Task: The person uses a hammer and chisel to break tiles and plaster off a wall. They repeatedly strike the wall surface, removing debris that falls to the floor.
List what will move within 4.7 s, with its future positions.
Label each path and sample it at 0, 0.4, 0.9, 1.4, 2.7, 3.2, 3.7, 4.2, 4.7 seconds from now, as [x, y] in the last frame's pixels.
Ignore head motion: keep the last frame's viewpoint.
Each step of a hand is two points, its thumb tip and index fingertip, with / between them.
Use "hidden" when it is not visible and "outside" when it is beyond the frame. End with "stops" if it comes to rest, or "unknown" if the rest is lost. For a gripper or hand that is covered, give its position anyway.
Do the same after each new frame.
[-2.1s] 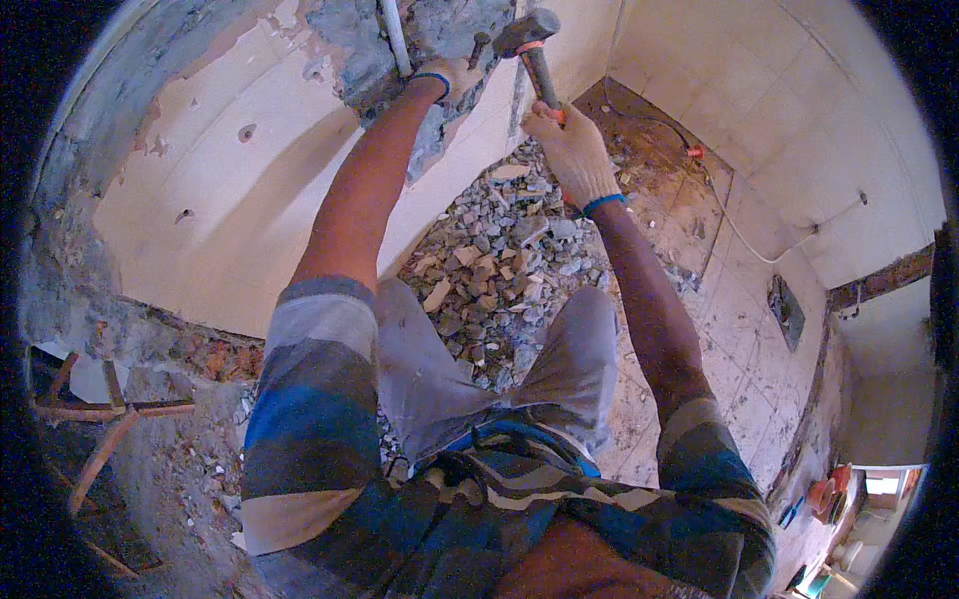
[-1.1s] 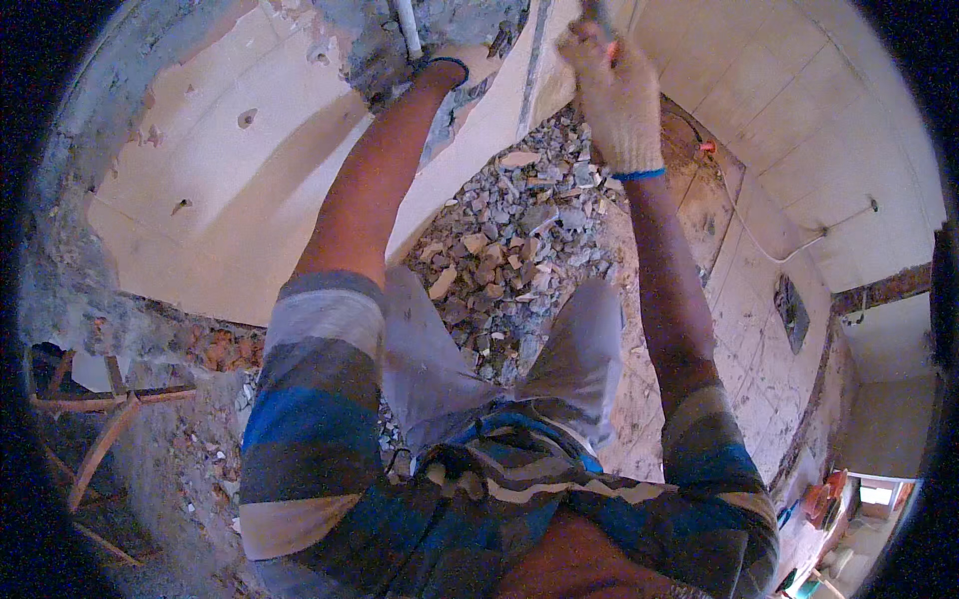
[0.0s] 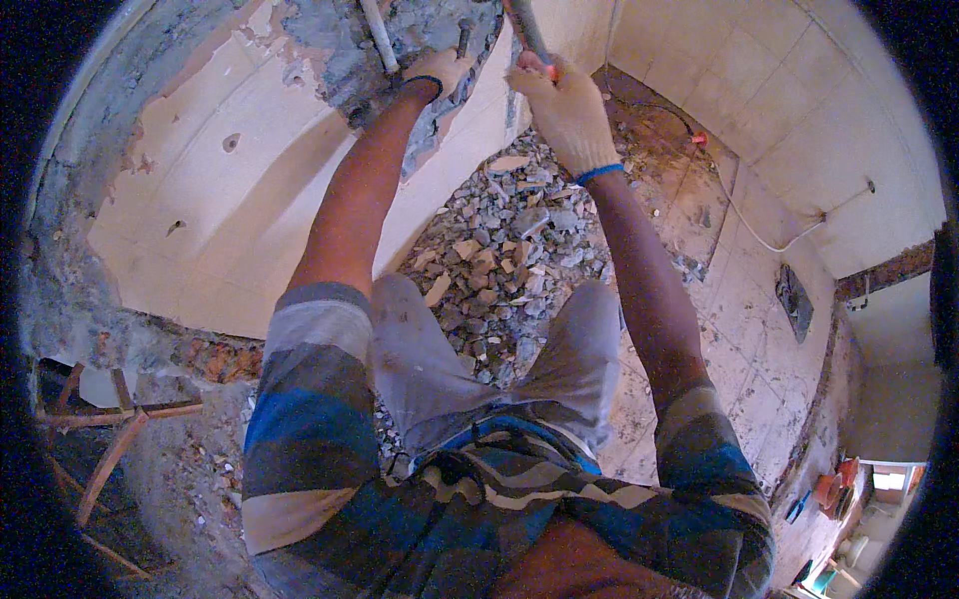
club hammer with orange and black handle: [526, 24] [510, 40] [498, 43] [601, 14] [568, 18] [511, 40] [592, 43] [550, 35] [546, 32]
right hand: [512, 74]/[526, 75] [506, 83]/[521, 102] [497, 79]/[517, 80] [555, 13]/[560, 19] [550, 39]/[563, 54] [509, 84]/[526, 90] outside [541, 78]/[552, 85] [520, 43]/[546, 50]

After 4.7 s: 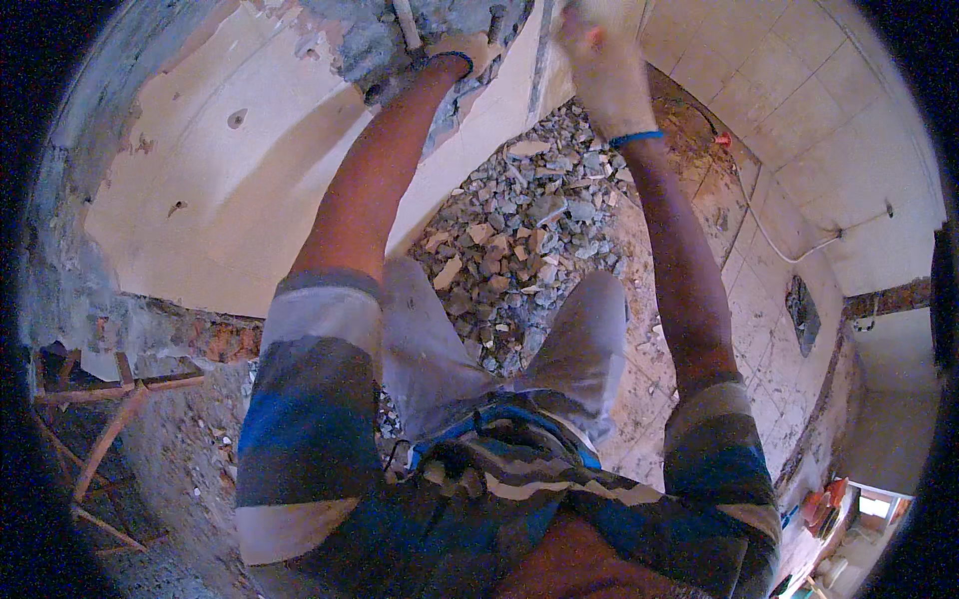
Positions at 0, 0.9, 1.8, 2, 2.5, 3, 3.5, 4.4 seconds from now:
club hammer with orange and black handle: [584, 18] [540, 25] [550, 24] [575, 34] [535, 21] [633, 23] [542, 47] [572, 34]
right hand: [555, 27]/[581, 37] [540, 65]/[554, 72] [547, 74]/[561, 76] [567, 74]/[577, 89] [535, 56]/[547, 51] [588, 33]/[595, 37] [543, 94]/[561, 99] [562, 78]/[576, 82]

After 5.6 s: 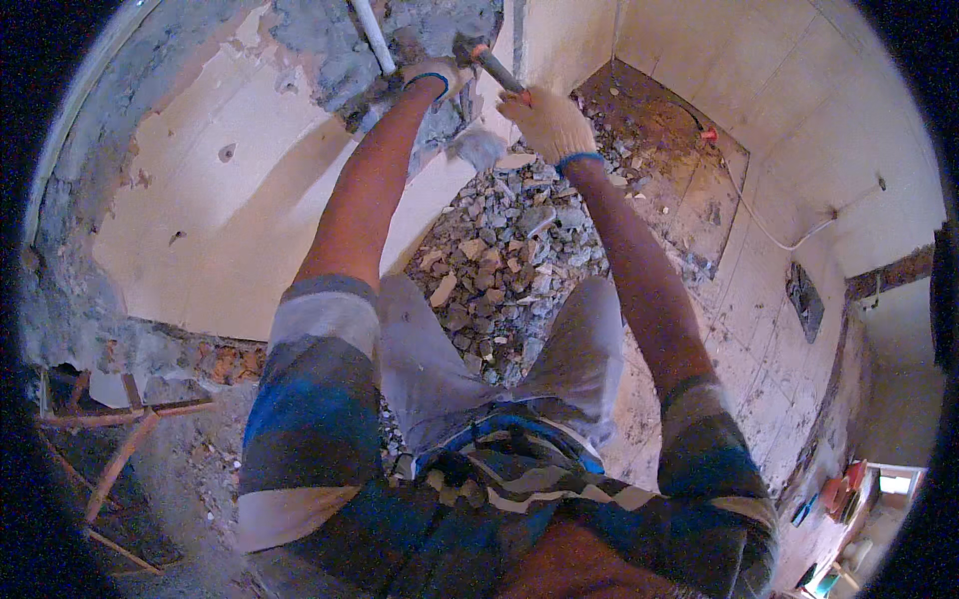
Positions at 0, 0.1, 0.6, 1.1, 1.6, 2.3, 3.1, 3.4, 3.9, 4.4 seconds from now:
club hammer with orange and black handle: [491, 64] [506, 88] [575, 275] [588, 274] [582, 276] [586, 278] [572, 289] [570, 281] [492, 245] [403, 195]
steel chisel: [458, 60] [463, 74] [460, 68] [456, 71] [506, 93] [433, 173] [392, 190] [387, 182] [382, 160] [379, 167]
left hand: [470, 73]/[451, 67] [469, 72]/[450, 66] [463, 71]/[447, 70] [461, 70]/[441, 67] [508, 102]/[497, 98] [448, 172]/[446, 162] [407, 180]/[402, 171] [406, 178]/[400, 170] [395, 165]/[391, 161] [397, 173]/[397, 159]
right hand: [502, 107]/[522, 108] [515, 133]/[532, 141] [572, 308]/[579, 306] [577, 310]/[583, 300] [573, 308]/[577, 303] [577, 314]/[579, 304] [569, 330]/[570, 320] [566, 322]/[570, 313] [496, 307]/[512, 271] [425, 267]/[448, 243]

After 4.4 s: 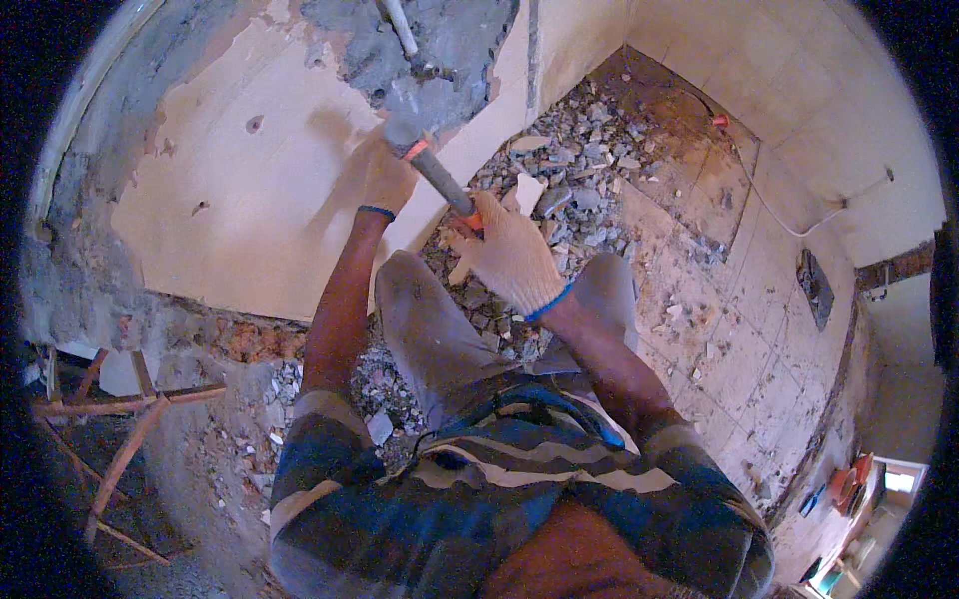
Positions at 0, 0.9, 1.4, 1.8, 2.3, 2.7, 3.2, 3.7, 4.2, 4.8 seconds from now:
club hammer with orange and black handle: [430, 166] [357, 246] [365, 225] [413, 204] [411, 198] [386, 265] [363, 301] [395, 273] [413, 221] [372, 265]
steel chisel: [401, 144] [396, 156] [394, 158] [396, 161] [396, 168] [395, 175] [395, 177] [395, 180] [402, 160] [392, 183]
left hand: [420, 150]/[419, 136] [410, 155]/[408, 148] [408, 157]/[404, 147] [410, 168]/[409, 153] [412, 169]/[407, 156] [414, 167]/[412, 160] [415, 173]/[412, 162] [412, 176]/[409, 162] [403, 187]/[394, 175] [407, 173]/[400, 166]
right hand: [453, 235]/[474, 212] [430, 259]/[433, 228] [430, 259]/[439, 230] [452, 258]/[464, 233] [450, 234]/[468, 225] [440, 269]/[444, 246] [429, 291]/[433, 264] [438, 297]/[442, 257] [445, 267]/[468, 238] [440, 296]/[442, 267]

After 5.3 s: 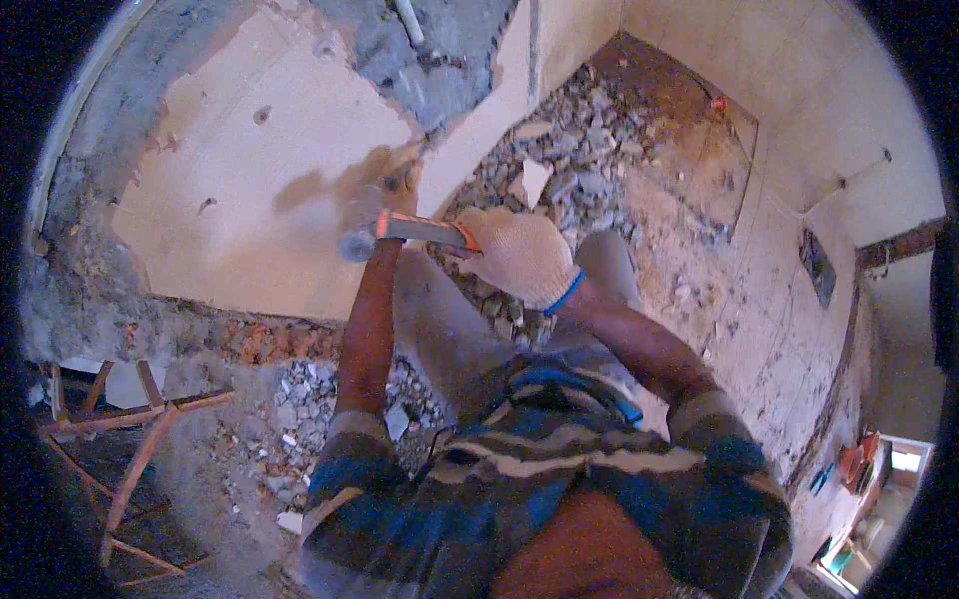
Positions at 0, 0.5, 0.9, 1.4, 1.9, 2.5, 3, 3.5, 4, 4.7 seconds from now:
club hammer with orange and black handle: [402, 226] [416, 217] [379, 291] [342, 310] [333, 305] [344, 304] [345, 281] [377, 236] [410, 199] [399, 216]
left hand: [418, 169]/[413, 159] [418, 157]/[406, 149] [413, 167]/[405, 160] [407, 169]/[401, 159] [406, 168]/[401, 160] [408, 166]/[400, 155] [407, 165]/[398, 157] [408, 165]/[399, 152] [409, 158]/[397, 147] [414, 157]/[405, 150]
right hand: [461, 263]/[472, 242] [472, 243]/[479, 228] [440, 271]/[447, 249] [424, 297]/[430, 270] [422, 293]/[430, 276] [425, 300]/[427, 276] [420, 290]/[435, 266] [437, 261]/[453, 238] [449, 225]/[480, 215] [447, 238]/[469, 220]

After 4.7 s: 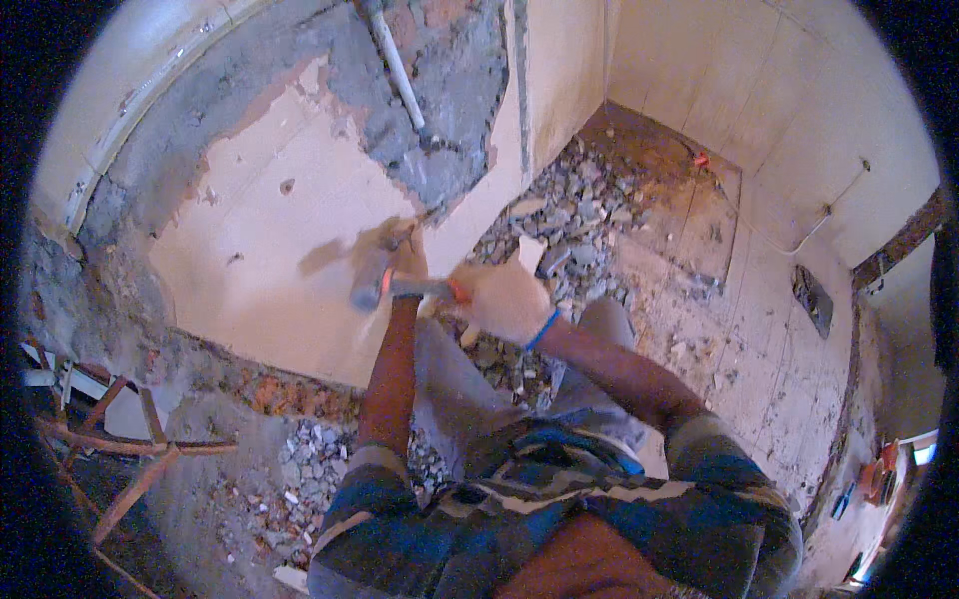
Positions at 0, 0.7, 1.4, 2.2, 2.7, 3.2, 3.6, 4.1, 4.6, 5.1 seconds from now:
club hammer with orange and black handle: [405, 286] [357, 331] [380, 349] [411, 278] [419, 273] [524, 325] [592, 337] [575, 340] [574, 291] [518, 152]
steel chisel: [402, 237] [403, 236] [406, 235] [408, 237] [402, 241] [411, 238] [395, 222] [409, 180] [440, 180] [449, 180]
left hand: [418, 234]/[409, 227] [418, 226]/[409, 220] [420, 231]/[414, 223] [415, 226]/[410, 217] [427, 234]/[421, 222] [421, 236]/[415, 231] [404, 217]/[399, 213] [442, 197]/[427, 205] [453, 194]/[437, 198] [459, 194]/[452, 191]
right hand: [447, 306]/[466, 290] [423, 342]/[435, 318] [433, 342]/[434, 316] [443, 299]/[465, 292] [453, 299]/[470, 286] [530, 360]/[548, 363] [592, 378]/[602, 382] [581, 381]/[593, 383] [573, 344]/[584, 336] [508, 214]/[518, 204]

